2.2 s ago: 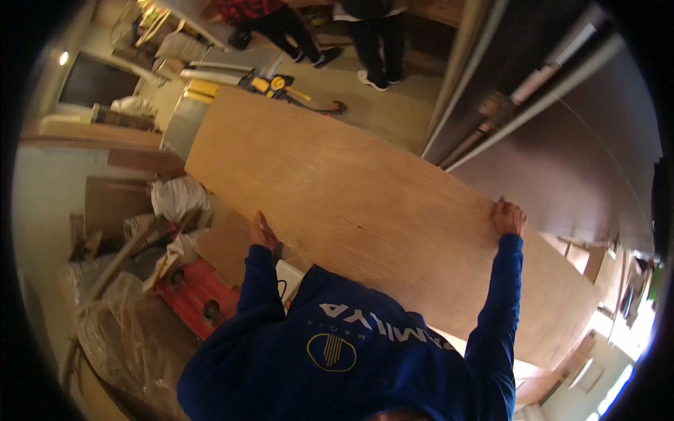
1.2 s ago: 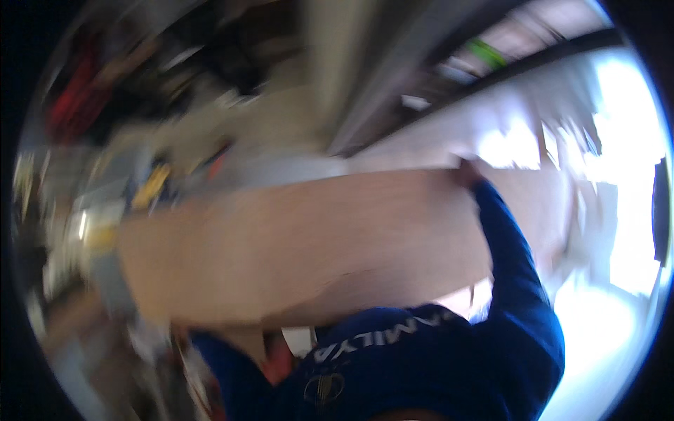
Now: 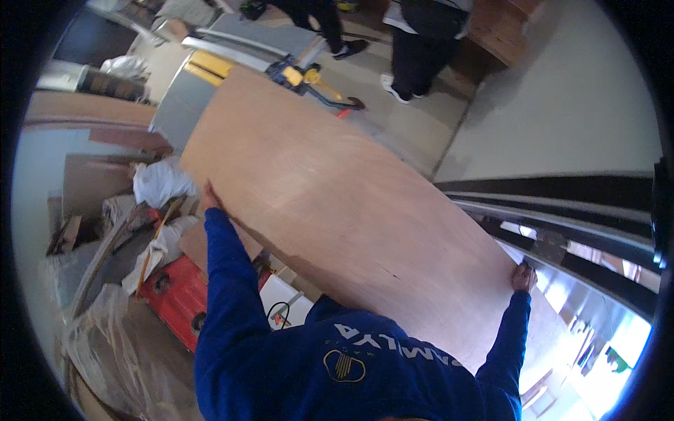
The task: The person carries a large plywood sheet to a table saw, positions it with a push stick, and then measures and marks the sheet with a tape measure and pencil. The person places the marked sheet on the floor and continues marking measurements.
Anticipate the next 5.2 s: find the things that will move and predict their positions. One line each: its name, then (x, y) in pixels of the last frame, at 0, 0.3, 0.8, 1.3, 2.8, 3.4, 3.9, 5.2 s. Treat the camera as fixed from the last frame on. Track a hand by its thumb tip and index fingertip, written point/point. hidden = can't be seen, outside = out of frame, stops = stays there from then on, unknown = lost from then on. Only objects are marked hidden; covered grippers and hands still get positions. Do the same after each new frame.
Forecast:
large plywood sheet: (379, 232) (403, 266) (412, 267) (405, 263) (378, 222) (386, 236) (420, 257) (403, 229)
left hand: (204, 180)/(209, 177) (199, 179)/(207, 175) (214, 216)/(231, 212) (289, 257)/(309, 245) (221, 191)/(228, 181) (211, 198)/(220, 189) (218, 190)/(224, 186) (331, 299)/(328, 303)
right hand: (520, 265)/(523, 265) (511, 263)/(511, 266) (510, 257)/(508, 264) (510, 253)/(512, 257) (529, 258)/(527, 264) (524, 264)/(523, 270) (511, 255)/(510, 260) (520, 249)/(520, 250)

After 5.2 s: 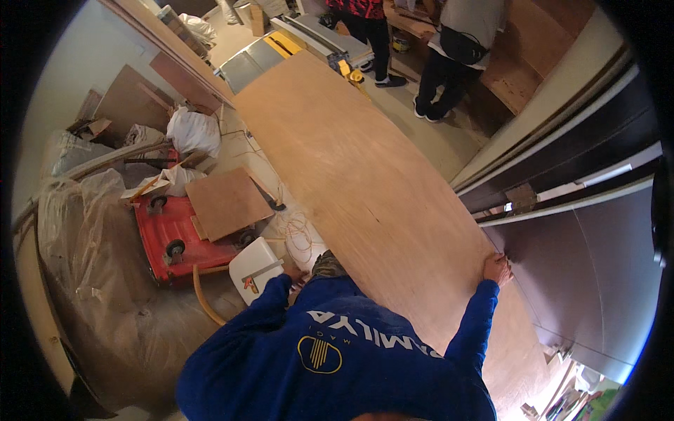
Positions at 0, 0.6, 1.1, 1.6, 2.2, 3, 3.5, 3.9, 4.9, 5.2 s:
large plywood sheet: (395, 216) (390, 209) (395, 215) (391, 216) (391, 211) (392, 215) (398, 196) (399, 199) (399, 201) (398, 206)
left hand: (309, 271)/(304, 277) (294, 210)/(293, 213) (339, 162)/(331, 146) (241, 181)/(252, 182) (260, 149)/(271, 145) (328, 273)/(322, 274) (355, 278)/(357, 270) (355, 279)/(360, 276) (345, 273)/(354, 273) (342, 275)/(351, 274)

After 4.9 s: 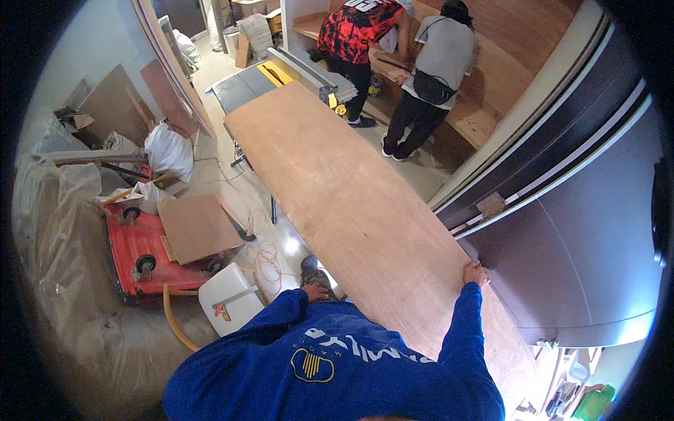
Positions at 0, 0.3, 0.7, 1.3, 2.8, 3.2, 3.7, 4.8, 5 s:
large plywood sheet: (374, 226) (374, 230) (367, 233) (366, 240) (374, 237) (378, 235) (369, 229) (367, 217) (368, 216)

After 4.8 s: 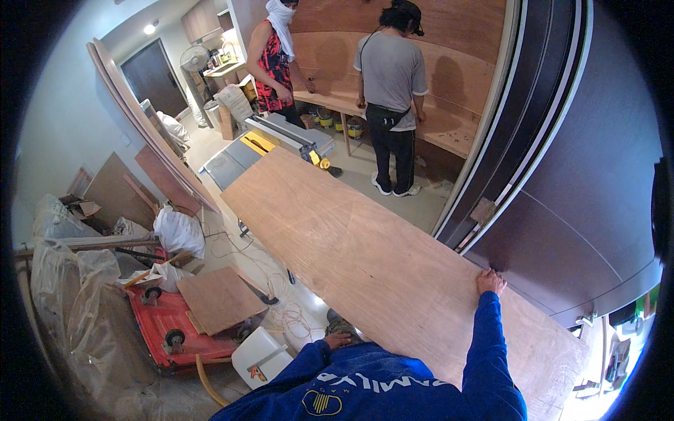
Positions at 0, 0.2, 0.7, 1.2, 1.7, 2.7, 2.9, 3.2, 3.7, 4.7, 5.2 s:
large plywood sheet: (374, 258) (375, 257) (375, 259) (383, 266) (384, 267) (400, 266) (396, 262) (407, 256) (398, 234) (406, 220) (380, 259)
left hand: (345, 345)/(353, 342) (345, 345)/(353, 341) (349, 344)/(345, 337) (335, 329)/(331, 330) (312, 320)/(312, 326) (337, 378)/(340, 383) (329, 379)/(331, 383) (305, 326)/(305, 329) (279, 257)/(284, 264) (280, 216)/(278, 221) (291, 233)/(287, 237)
right hand: (488, 270)/(489, 275) (488, 270)/(489, 274) (487, 270)/(490, 274) (489, 270)/(492, 275) (497, 269)/(501, 277) (498, 265)/(505, 272) (501, 267)/(507, 272) (502, 265)/(511, 267) (442, 210)/(449, 211) (435, 210)/(446, 216) (426, 219)/(433, 226)

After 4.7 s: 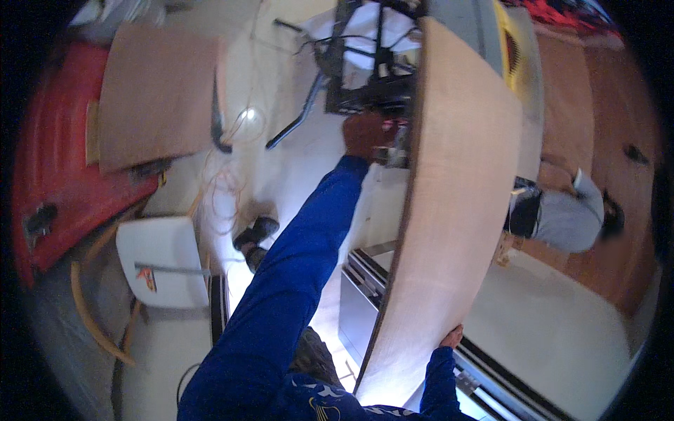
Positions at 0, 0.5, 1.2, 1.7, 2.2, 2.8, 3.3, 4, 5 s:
large plywood sheet: (437, 274) (390, 278) (378, 276) (386, 341) (383, 391) (373, 372) (379, 374) (377, 369) (374, 370)
left hand: (392, 128)/(379, 123) (365, 148)/(351, 139) (356, 131)/(342, 121) (304, 268)/(309, 259) (367, 339)/(355, 309) (342, 323)/(346, 311) (359, 362)/(334, 344) (354, 345)/(323, 328) (358, 344)/(332, 322)
right hand: (462, 324)/(455, 322) (454, 323)/(445, 321) (450, 325)/(443, 323) (434, 335)/(447, 329) (394, 407)/(398, 407) outside outside/(348, 420) stops

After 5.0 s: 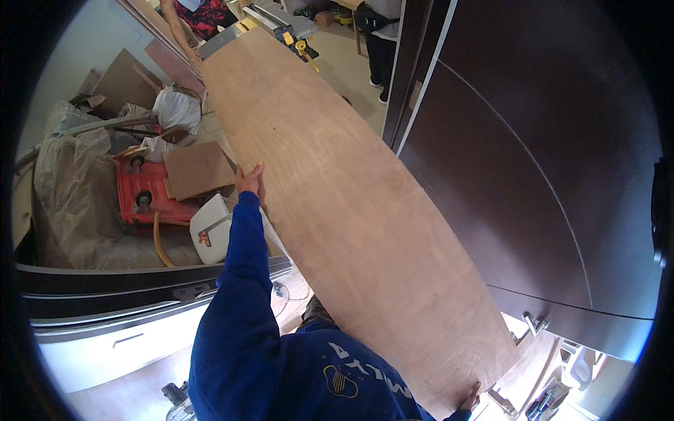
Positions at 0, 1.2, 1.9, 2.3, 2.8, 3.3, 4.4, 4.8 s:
large plywood sheet: (353, 216) (341, 198) (331, 184) (324, 175) (320, 173) (323, 172) (313, 166) (310, 161)
left hand: (261, 163)/(243, 161) (259, 154)/(241, 152) (252, 144)/(235, 142) (249, 136)/(232, 136) (247, 135)/(231, 138) (249, 135)/(232, 134) (240, 124)/(230, 123) (238, 122)/(225, 123)
right hand: (478, 383)/(471, 387) (478, 372)/(468, 381) (471, 365)/(462, 374) (468, 360)/(458, 369) (465, 358)/(456, 364) (467, 358)/(461, 362) (458, 351)/(452, 361) (454, 345)/(444, 358)

